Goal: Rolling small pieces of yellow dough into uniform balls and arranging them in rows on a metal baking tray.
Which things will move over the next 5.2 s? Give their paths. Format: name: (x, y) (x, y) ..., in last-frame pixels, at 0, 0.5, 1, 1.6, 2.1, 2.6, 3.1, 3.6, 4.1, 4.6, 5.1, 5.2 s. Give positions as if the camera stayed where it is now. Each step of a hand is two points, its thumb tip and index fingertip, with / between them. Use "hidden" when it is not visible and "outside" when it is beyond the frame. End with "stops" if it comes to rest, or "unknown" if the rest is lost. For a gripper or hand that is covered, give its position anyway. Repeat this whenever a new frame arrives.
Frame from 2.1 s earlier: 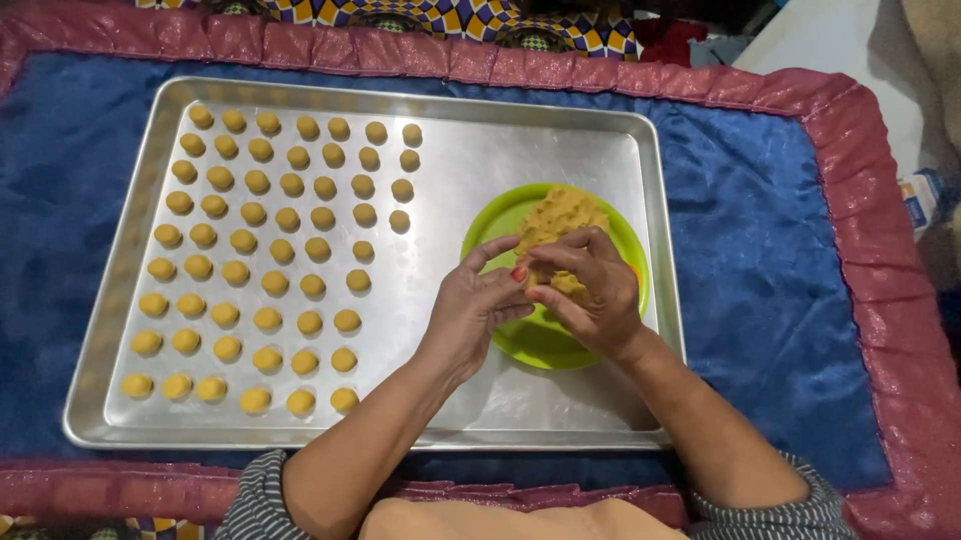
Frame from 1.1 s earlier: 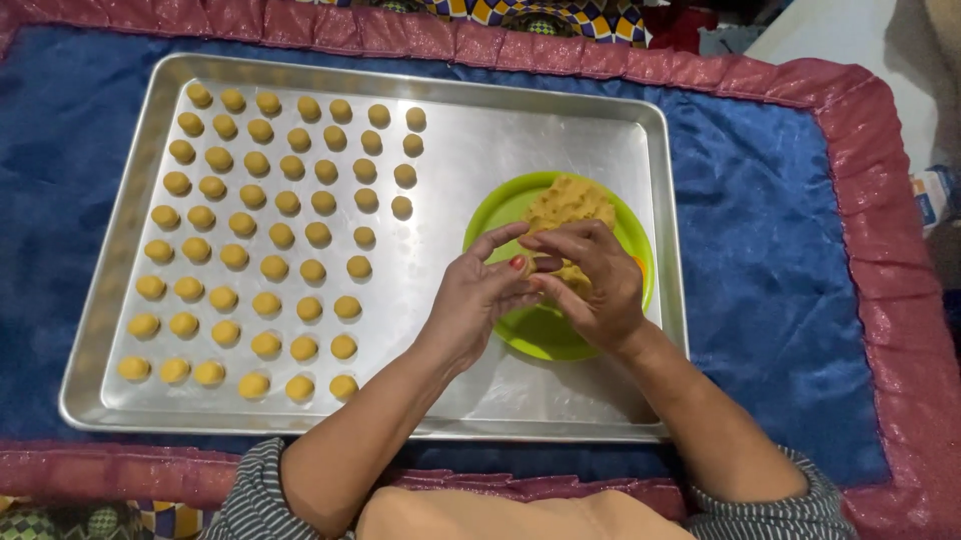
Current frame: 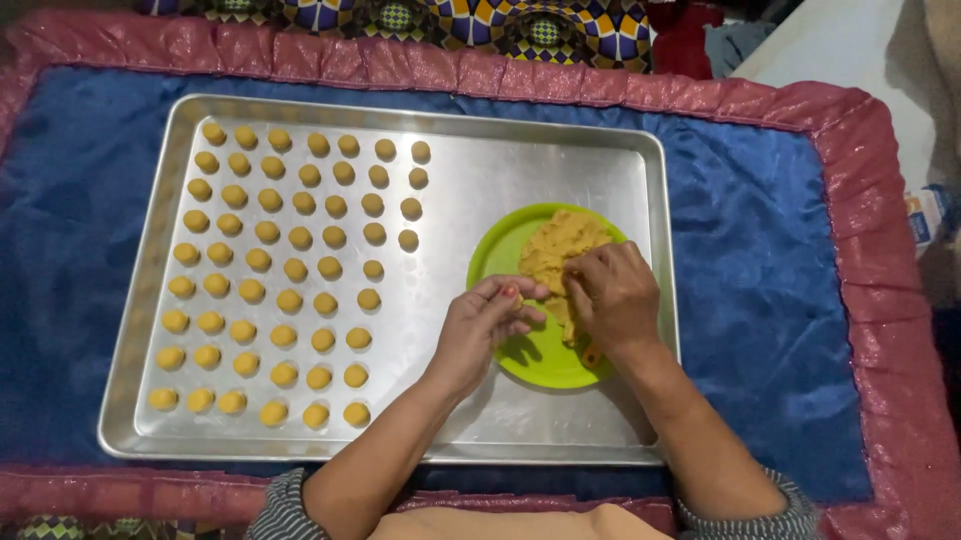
yellow dough ball: (517, 300) (514, 298) (564, 292) hidden hidden hidden hidden hidden hidden hidden hidden hidden
left hand: (514, 290)/(534, 283) (535, 292)/(544, 294) (566, 290)/(581, 230) (457, 280)/(521, 216) (445, 283)/(532, 223) (465, 302)/(545, 257) (442, 274)/(535, 229) (465, 298)/(545, 260) (443, 283)/(535, 238) (492, 287)/(555, 242) (460, 267)/(551, 242) (476, 269)/(565, 252)
right hand: (571, 271)/(570, 267) (566, 277)/(572, 275) (588, 284)/(550, 185) (525, 446)/(471, 297) (483, 478)/(446, 344) (520, 438)/(483, 305) (492, 449)/(458, 328) (498, 432)/(468, 306) (488, 477)/(433, 356) (499, 412)/(478, 289) (504, 388)/(479, 268) (514, 374)/(491, 266)

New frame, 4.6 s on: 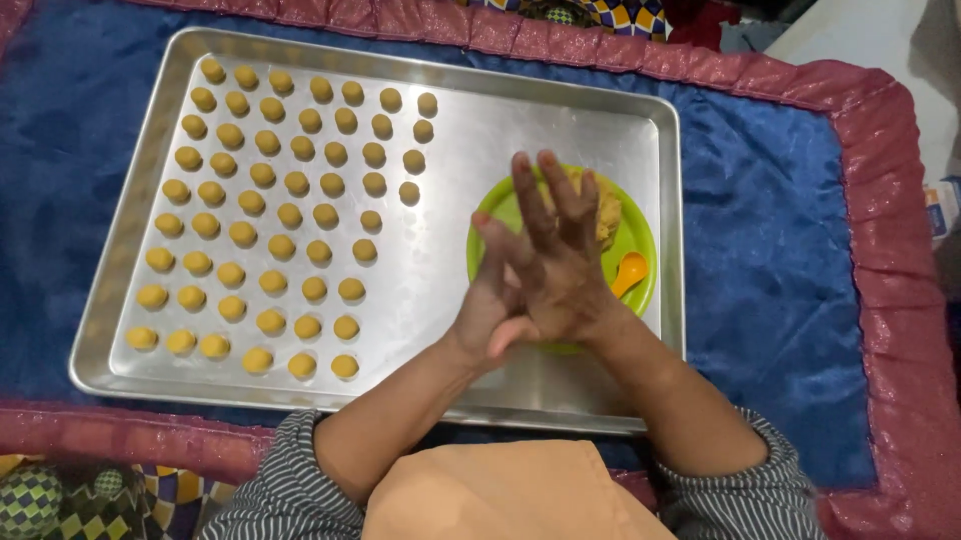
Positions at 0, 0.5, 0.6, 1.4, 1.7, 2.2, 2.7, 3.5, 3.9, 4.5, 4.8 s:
left hand: (491, 225)/(558, 188) (458, 200)/(554, 184) (475, 206)/(568, 197) (536, 219)/(547, 213) (519, 203)/(544, 205) (528, 208)/(536, 209) (539, 215)/(552, 209) (542, 229)/(547, 225) (534, 213)/(541, 211) (543, 225)/(541, 220) (544, 228)/(541, 221)
right hand: (491, 351)/(476, 219) (497, 325)/(478, 198) (509, 307)/(490, 193) (513, 216)/(533, 211) (509, 228)/(518, 205) (492, 241)/(521, 195) (517, 217)/(526, 204) (515, 218)/(525, 197) (501, 224)/(519, 193) (506, 223)/(518, 197) (513, 223)/(525, 201)

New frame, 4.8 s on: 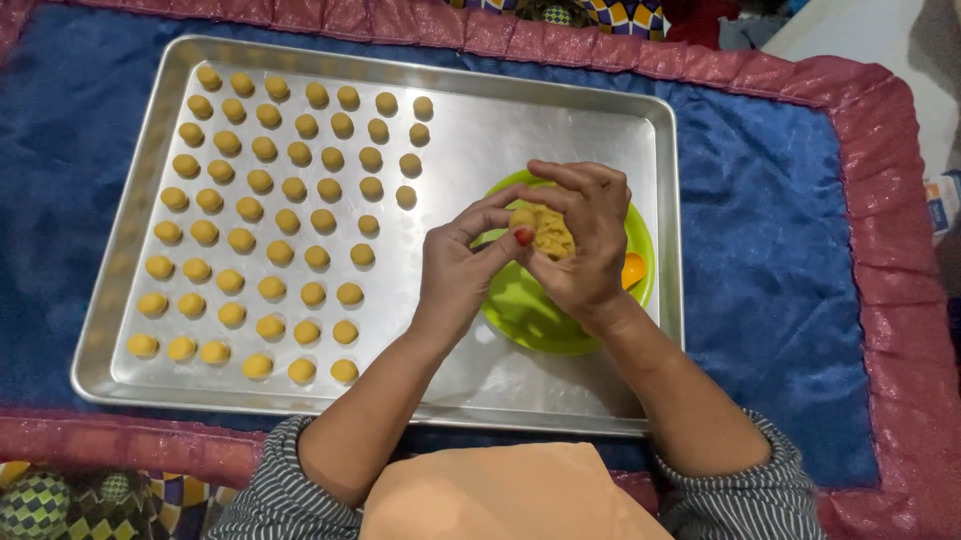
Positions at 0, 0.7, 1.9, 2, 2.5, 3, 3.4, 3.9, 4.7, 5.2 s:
yellow dough ball: (522, 222) (460, 246) (400, 230) stops
yellow dough ball: hidden hidden hidden hidden hidden hidden (576, 230) (486, 303) hidden hidden
left hand: (536, 230)/(534, 224) (257, 192)/(244, 164) (283, 189)/(268, 171) (330, 187)/(318, 168) (517, 246)/(501, 226) (514, 240)/(503, 227) (507, 241)/(498, 224) (463, 219)/(543, 227) (476, 247)/(562, 239) (454, 236)/(549, 213)
right hand: (505, 226)/(518, 204) (459, 263)/(448, 234) (449, 219)/(436, 212) (481, 186)/(472, 184) (536, 258)/(555, 238) (576, 211)/(576, 209) (584, 229)/(574, 218) (482, 301)/(482, 290) (500, 337)/(484, 198) (451, 444)/(400, 311)

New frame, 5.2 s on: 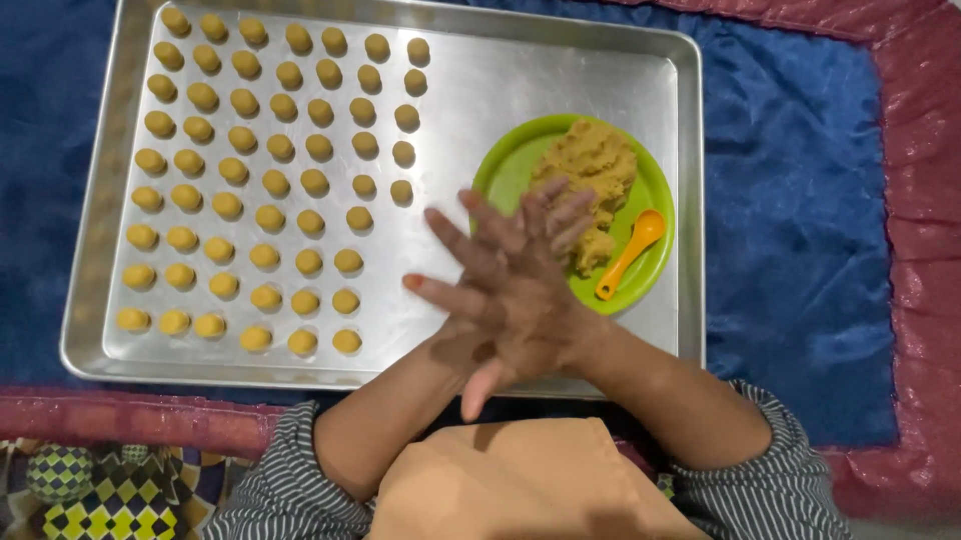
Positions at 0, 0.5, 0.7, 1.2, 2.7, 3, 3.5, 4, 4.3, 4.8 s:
yellow dough ball: hidden (515, 262) (491, 246) (529, 209) hidden hidden (519, 275) hidden hidden hidden
left hand: (463, 198)/(567, 170) (474, 187)/(559, 188) (440, 175)/(530, 159) (516, 198)/(521, 184) (468, 225)/(538, 161) (458, 203)/(546, 152) (423, 182)/(549, 136) (460, 194)/(554, 156) (451, 189)/(550, 150) (441, 185)/(533, 141)
right hand: (466, 422)/(406, 283) (549, 251)/(524, 138) (508, 250)/(509, 221) (525, 222)/(538, 198) (472, 440)/(411, 304) (475, 435)/(421, 303) (489, 361)/(487, 210) (493, 376)/(461, 223) (484, 379)/(453, 231) (474, 351)/(463, 205)

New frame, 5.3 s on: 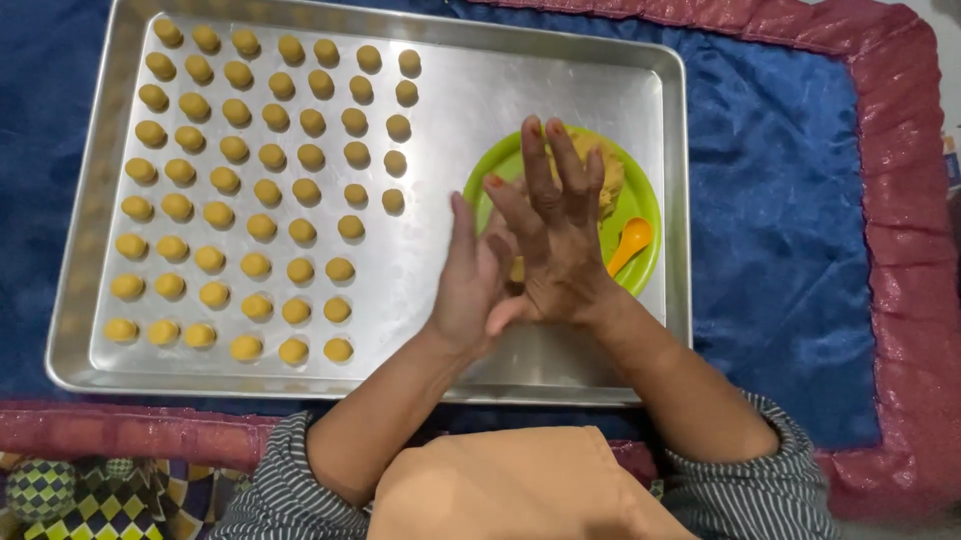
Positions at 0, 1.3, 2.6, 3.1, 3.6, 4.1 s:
yellow dough ball: (518, 270) (489, 249) (525, 221) (524, 214) (529, 204) (399, 238)
left hand: (454, 194)/(544, 164) (396, 182)/(506, 156) (539, 218)/(544, 211) (538, 221)/(537, 216) (484, 184)/(470, 157) (212, 181)/(194, 169)
right hand: (506, 331)/(498, 183) (475, 274)/(472, 231) (510, 217)/(527, 204) (510, 218)/(522, 200) (512, 215)/(528, 188) (396, 254)/(392, 226)

